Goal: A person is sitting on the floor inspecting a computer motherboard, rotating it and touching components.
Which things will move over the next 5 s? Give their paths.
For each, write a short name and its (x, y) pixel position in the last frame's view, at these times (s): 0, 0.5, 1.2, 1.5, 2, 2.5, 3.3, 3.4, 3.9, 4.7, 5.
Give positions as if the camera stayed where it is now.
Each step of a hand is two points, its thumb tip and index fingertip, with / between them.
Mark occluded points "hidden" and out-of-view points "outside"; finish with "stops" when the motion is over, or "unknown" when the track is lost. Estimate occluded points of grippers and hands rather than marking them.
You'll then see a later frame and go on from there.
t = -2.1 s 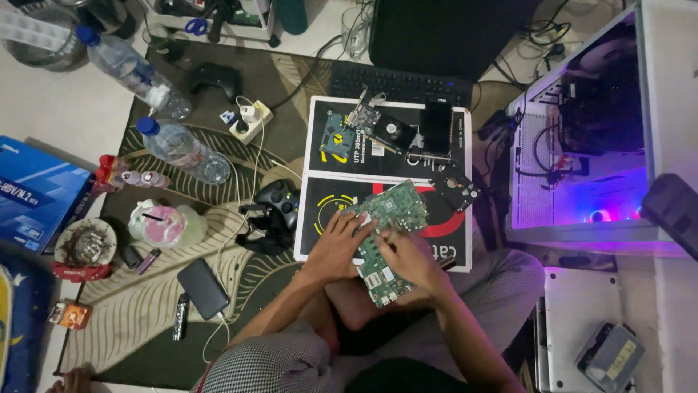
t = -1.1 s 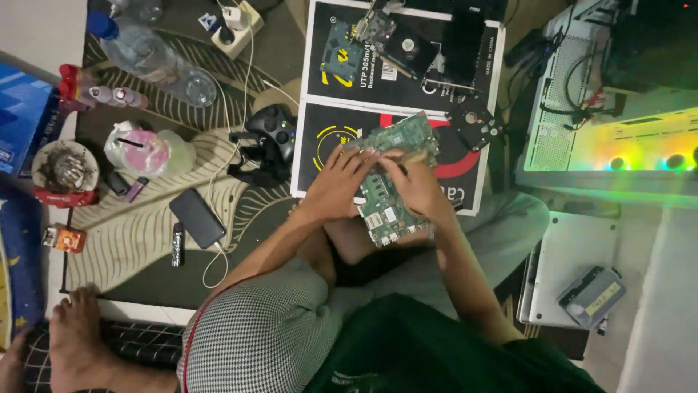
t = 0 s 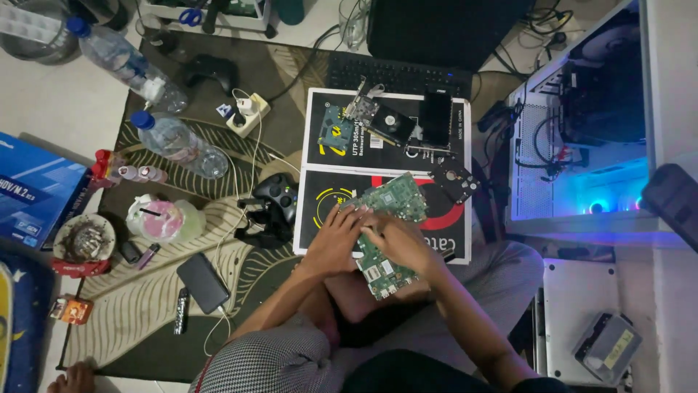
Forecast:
small wooden brush: (374, 223) (375, 229) (374, 228) (374, 230) (373, 230) (373, 232) (377, 239) (378, 233) (370, 232) (366, 241) (368, 240)
right hand: (366, 222)/(374, 238) (369, 235)/(388, 253) (370, 241)/(376, 242) (371, 244)/(380, 249) (365, 231)/(375, 244) (367, 238)/(378, 248) (370, 247)/(379, 251) (365, 234)/(365, 233) (364, 241)/(368, 240) (359, 252)/(373, 260) (364, 252)/(375, 254)

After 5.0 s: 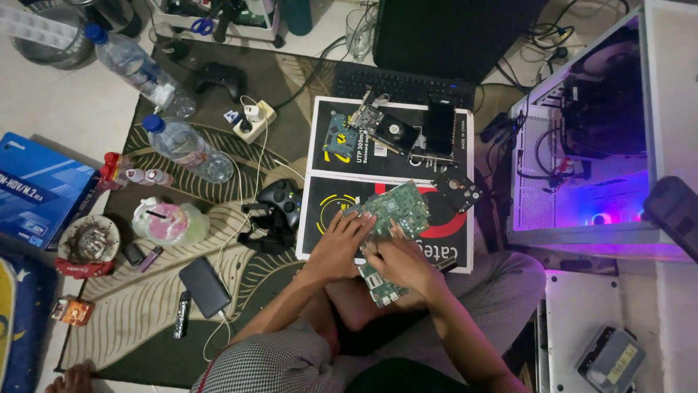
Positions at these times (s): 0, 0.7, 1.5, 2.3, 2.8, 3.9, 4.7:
small wooden brush: (371, 247) (375, 246) (377, 230) (377, 236) (375, 231) stops
right hand: (367, 258)/(378, 261) (370, 251)/(380, 256) (367, 237)/(367, 240) (366, 240)/(378, 255) (371, 239)/(376, 249) (368, 234)/(376, 247) (367, 234)/(378, 246)

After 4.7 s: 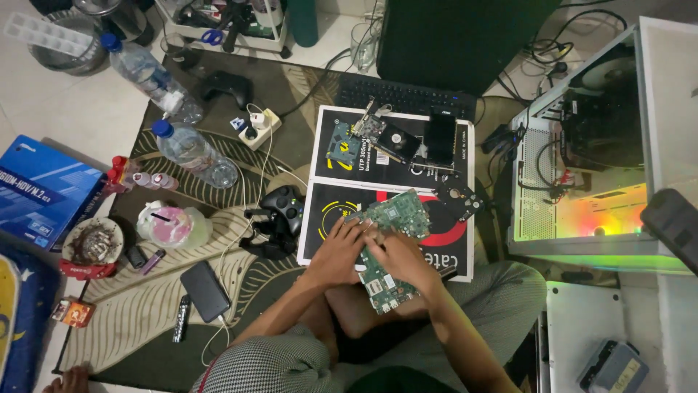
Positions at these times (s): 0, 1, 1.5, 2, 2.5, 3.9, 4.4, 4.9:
small wooden brush: (378, 236) (384, 225) (389, 227) stops
right hand: (368, 241)/(379, 253) (371, 230)/(375, 251) (370, 223)/(371, 243) (370, 228)/(372, 246) (370, 225)/(372, 243) (374, 222)/(372, 243) (372, 225)/(375, 247) (375, 218)/(372, 241)

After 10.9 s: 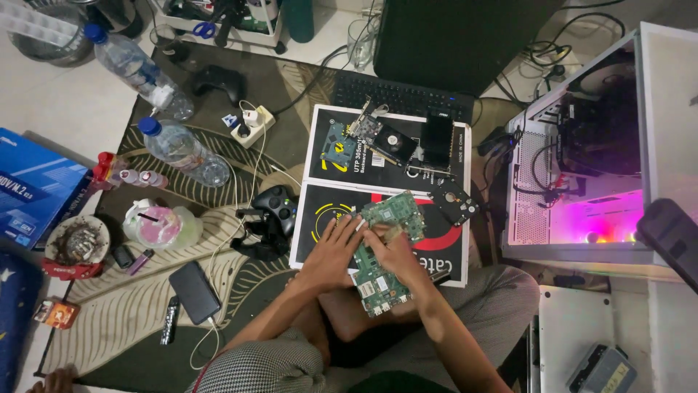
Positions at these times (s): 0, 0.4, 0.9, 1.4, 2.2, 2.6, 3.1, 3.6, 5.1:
small wooden brush: (390, 234) (392, 233) (392, 233) (394, 234) (389, 232) (393, 233) (394, 232) (390, 234) (397, 252)
right hand: (365, 227)/(369, 253) (371, 228)/(364, 246) (368, 227)/(369, 251) (368, 227)/(372, 251) (370, 229)/(370, 253) (369, 225)/(368, 248) (367, 225)/(371, 249) (367, 232)/(371, 254) (366, 249)/(368, 248)

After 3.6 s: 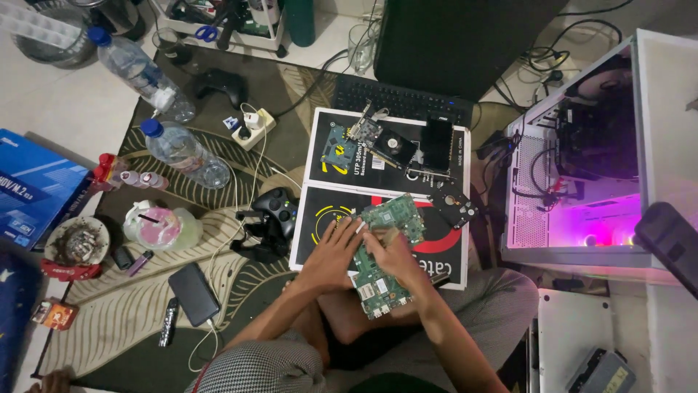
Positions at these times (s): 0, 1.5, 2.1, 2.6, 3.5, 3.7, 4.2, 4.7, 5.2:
small wooden brush: (389, 236) (396, 254) (397, 256) (401, 237) (405, 241) (403, 245) (404, 241) stops
right hand: (366, 234)/(370, 256) (365, 251)/(367, 250) (372, 255)/(370, 239) (381, 235)/(378, 244) (382, 241)/(381, 241) (379, 250)/(375, 251) (382, 237)/(381, 234) (377, 239)/(376, 244) (382, 234)/(383, 234)

